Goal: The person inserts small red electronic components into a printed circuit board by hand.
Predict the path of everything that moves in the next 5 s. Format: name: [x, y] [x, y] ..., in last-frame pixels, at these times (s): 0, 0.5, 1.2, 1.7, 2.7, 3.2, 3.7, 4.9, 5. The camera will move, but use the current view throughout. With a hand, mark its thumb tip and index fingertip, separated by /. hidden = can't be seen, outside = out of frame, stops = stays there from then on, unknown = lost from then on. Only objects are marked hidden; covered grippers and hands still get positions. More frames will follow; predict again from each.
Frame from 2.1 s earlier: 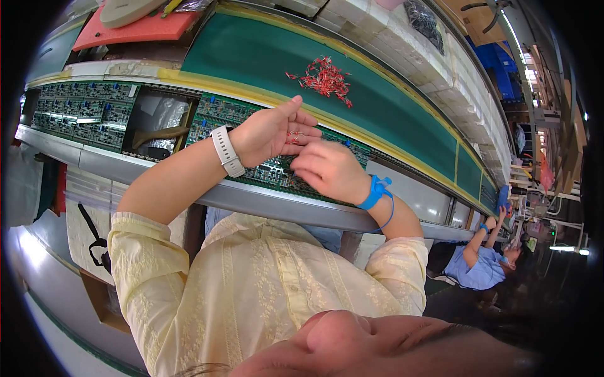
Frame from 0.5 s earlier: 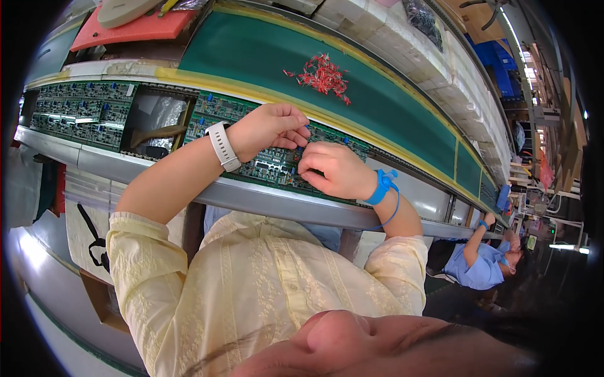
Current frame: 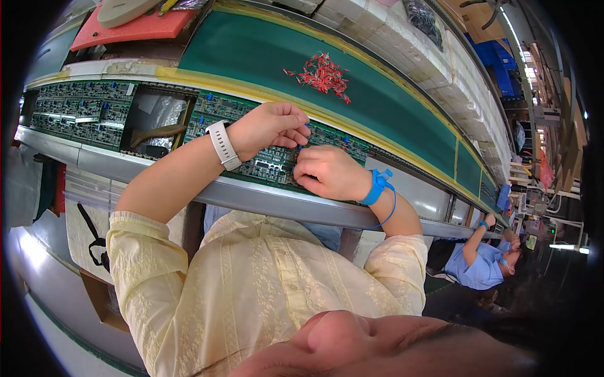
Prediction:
green printed circuit board: [327, 165] [327, 165] [327, 165] [327, 165] [327, 165] [318, 162] [335, 161] [453, 207] [453, 207]
green printed circuit board: [232, 137] [232, 137] [232, 137] [232, 137] [232, 137] [232, 137] [232, 137] [244, 145] [242, 143]
handful of small red components: hidden hidden hidden hidden hidden [288, 108] [272, 77] [255, 72] [257, 74]
right hand: [302, 180]/[302, 179] [301, 181]/[301, 180] [299, 181]/[299, 178] [301, 182]/[301, 179] [299, 180]/[300, 177] [308, 184]/[299, 173] [317, 178]/[316, 150] [275, 191]/[267, 158] [270, 189]/[261, 157]

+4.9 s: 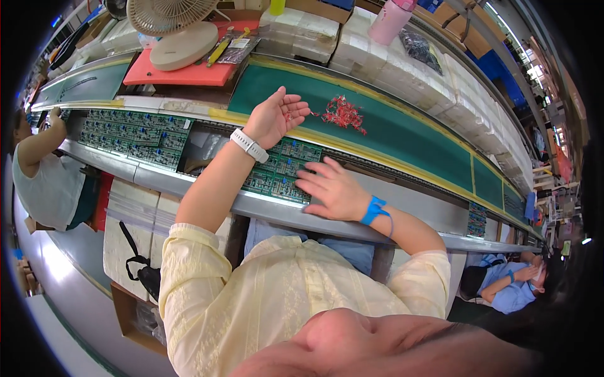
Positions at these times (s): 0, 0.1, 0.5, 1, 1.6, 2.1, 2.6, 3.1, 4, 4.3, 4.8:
green printed circuit board: [282, 170] [280, 169] [326, 179] stops
handful of small red components: [287, 114] [289, 116] [297, 129] [303, 139] [312, 151] hidden hidden hidden [312, 164] [312, 164] [316, 159]
small red component: hidden hidden hidden hidden hidden [335, 162] [349, 156] [342, 165] [339, 165] [339, 165] hidden
left hand: [281, 87]/[298, 98] [283, 89]/[300, 101] [296, 99]/[312, 112] [302, 110]/[317, 125] [314, 127]/[330, 141] [333, 162]/[333, 166] [329, 158]/[331, 157] [322, 151]/[331, 152] [322, 152]/[328, 153] [323, 151]/[327, 152] [321, 142]/[332, 150]
right hand: [308, 211]/[301, 183] [304, 209]/[296, 182] [349, 183]/[348, 175] [342, 117]/[341, 112] [326, 150]/[324, 145] [337, 166]/[334, 158] [355, 159]/[353, 155] [347, 168]/[346, 167] [343, 169]/[343, 166] [343, 168]/[342, 165] [347, 173]/[344, 168]

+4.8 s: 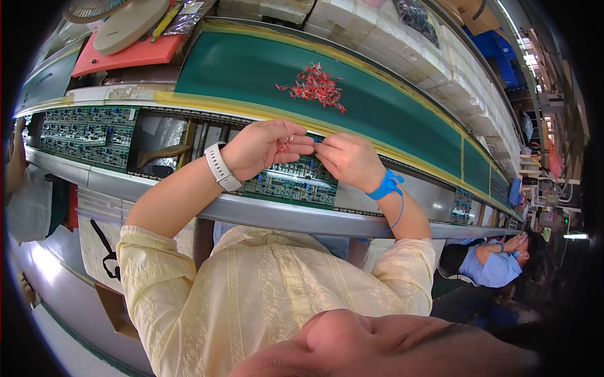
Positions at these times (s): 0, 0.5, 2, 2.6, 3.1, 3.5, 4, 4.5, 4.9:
handful of small red components: [284, 144] [294, 161] hidden hidden hidden [284, 148] [292, 154] hidden hidden
left hand: [290, 123]/[304, 132] [292, 115]/[318, 151] unknown
right hand: [322, 157]/[318, 152] [307, 156]/[300, 148] [322, 151]/[321, 150] [321, 149]/[321, 146] [320, 149]/[321, 146] [318, 152]/[319, 150] [307, 158]/[304, 151] [311, 148]/[312, 143] [318, 151]/[317, 147]

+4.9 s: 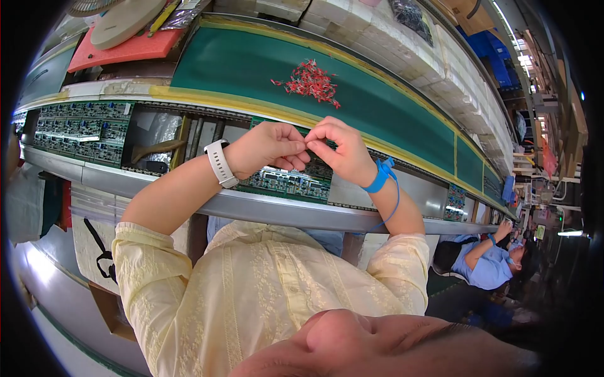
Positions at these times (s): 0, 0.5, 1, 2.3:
small red component: [306, 144] [304, 165] [303, 165] hidden
left hand: [303, 143]/[303, 148] [293, 128]/[298, 130] unknown
right hand: [312, 146]/[312, 142] [309, 169]/[309, 166] [309, 168]/[307, 165] [304, 159]/[298, 152]

